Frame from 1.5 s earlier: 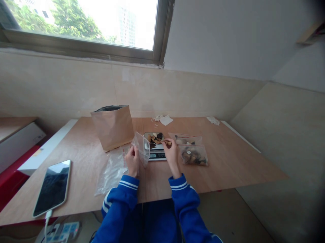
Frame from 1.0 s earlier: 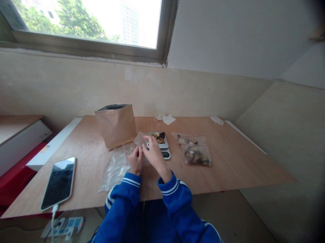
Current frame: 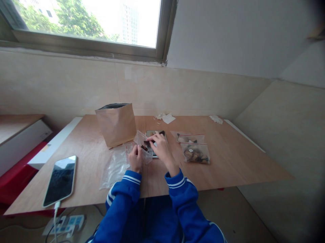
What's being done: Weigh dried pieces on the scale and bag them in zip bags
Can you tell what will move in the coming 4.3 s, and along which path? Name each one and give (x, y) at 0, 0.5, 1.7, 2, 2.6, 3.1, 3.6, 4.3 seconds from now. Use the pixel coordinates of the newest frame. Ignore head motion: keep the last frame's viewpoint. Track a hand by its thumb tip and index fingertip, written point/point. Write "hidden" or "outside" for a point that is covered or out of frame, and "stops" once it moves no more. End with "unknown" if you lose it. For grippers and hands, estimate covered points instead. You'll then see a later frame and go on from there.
clump of dark and tan dried pieces: (162, 133) (162, 133) (162, 133) (162, 133) (159, 134) (161, 136) (151, 133) hidden
right hand: (151, 141)/(146, 141) (152, 135)/(150, 132) (145, 132)/(145, 125) (142, 137)/(143, 134) (157, 136)/(157, 133) (159, 135)/(159, 135) (145, 130)/(145, 129) (164, 141)/(164, 139)

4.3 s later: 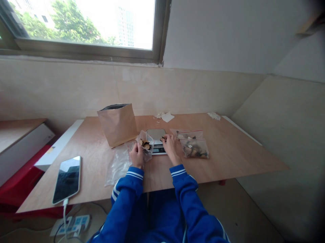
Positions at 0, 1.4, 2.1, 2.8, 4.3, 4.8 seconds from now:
clear zip bag with red seal: (145, 145) (145, 145) (153, 148) (158, 153) stops
left hand: (139, 144)/(140, 151) (138, 144)/(141, 150) (147, 147)/(152, 152) (145, 145)/(148, 147) stops
right hand: (165, 139)/(164, 137) (155, 137)/(152, 137) (161, 147)/(156, 145) (174, 146)/(166, 144) (173, 147)/(168, 148) (174, 148)/(168, 147)

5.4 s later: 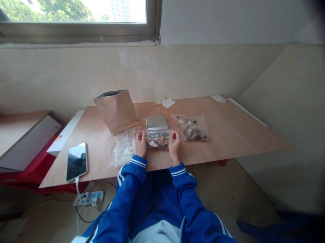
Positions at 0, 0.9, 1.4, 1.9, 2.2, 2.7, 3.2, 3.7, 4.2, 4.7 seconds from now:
left hand: (145, 133)/(146, 134) (147, 134)/(148, 135) (151, 135)/(151, 135) (150, 135)/(150, 135) (150, 135)/(150, 136) (153, 137)/(152, 137) (153, 137)/(152, 137) (155, 138)/(154, 137) stops
right hand: (173, 134)/(170, 133) (172, 134)/(171, 134) (171, 134)/(170, 134) (169, 135)/(169, 135) (169, 135)/(169, 135) (167, 136)/(166, 136) (167, 136)/(166, 136) (164, 138)/(164, 137) (166, 136)/(167, 130) (157, 134)/(155, 139)

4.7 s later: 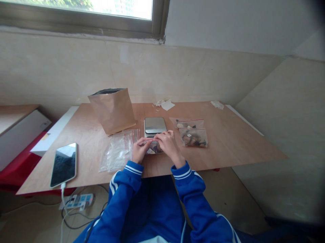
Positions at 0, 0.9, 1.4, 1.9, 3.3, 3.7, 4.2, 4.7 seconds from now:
clear zip bag with red seal: (154, 146) (154, 146) (156, 145) (161, 148) (181, 130) stops
brown paper pouch with red label: (113, 111) (113, 111) (113, 111) (113, 111) (122, 122) (125, 129) stops
left hand: (152, 141)/(152, 140) (151, 141)/(151, 140) (146, 137)/(150, 139) (142, 135)/(153, 140) (114, 121)/(108, 115) (118, 133)/(116, 132) (123, 140)/(122, 139) (126, 136)/(124, 136)
right hand: (155, 137)/(153, 142) (156, 140)/(156, 142) (163, 138)/(162, 140) (174, 139)/(170, 141) (156, 141)/(149, 132) (132, 144)/(131, 146) unknown

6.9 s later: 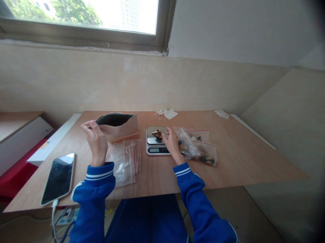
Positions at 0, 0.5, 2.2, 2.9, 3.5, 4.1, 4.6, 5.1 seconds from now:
brown paper pouch with red label: (117, 128) (118, 122) (130, 135) (131, 134) (131, 135) (132, 136) stops
dark brown dried piece: hidden hidden hidden (142, 151) (164, 137) stops
left hand: (93, 121)/(95, 124) (93, 110)/(97, 117) (129, 148)/(128, 145) (131, 147)/(129, 146) (129, 147)/(128, 145) (129, 151)/(127, 151) (126, 156)/(125, 157) (127, 156)/(125, 155)
right hand: (164, 134)/(166, 128) (186, 121)/(182, 118) (132, 146)/(124, 142) (147, 149)/(140, 151) (165, 134)/(165, 131) (138, 158)/(129, 152) unknown

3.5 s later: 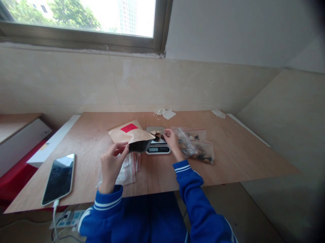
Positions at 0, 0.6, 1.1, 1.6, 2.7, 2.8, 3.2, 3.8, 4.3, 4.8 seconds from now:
brown paper pouch with red label: (131, 135) (131, 136) (131, 138) (131, 138) (127, 139) stops
few dark dried peel pieces: hidden hidden hidden hidden (162, 138) (161, 137) (152, 133) (154, 138) stops
left hand: (129, 147)/(127, 145) (129, 150)/(127, 150) (126, 155)/(125, 156) (127, 155)/(125, 155) (115, 151)/(113, 149) (113, 151)/(111, 150) (115, 152)/(113, 151) (116, 153)/(113, 152) stops
right hand: (164, 134)/(164, 131) (138, 157)/(129, 151) unknown

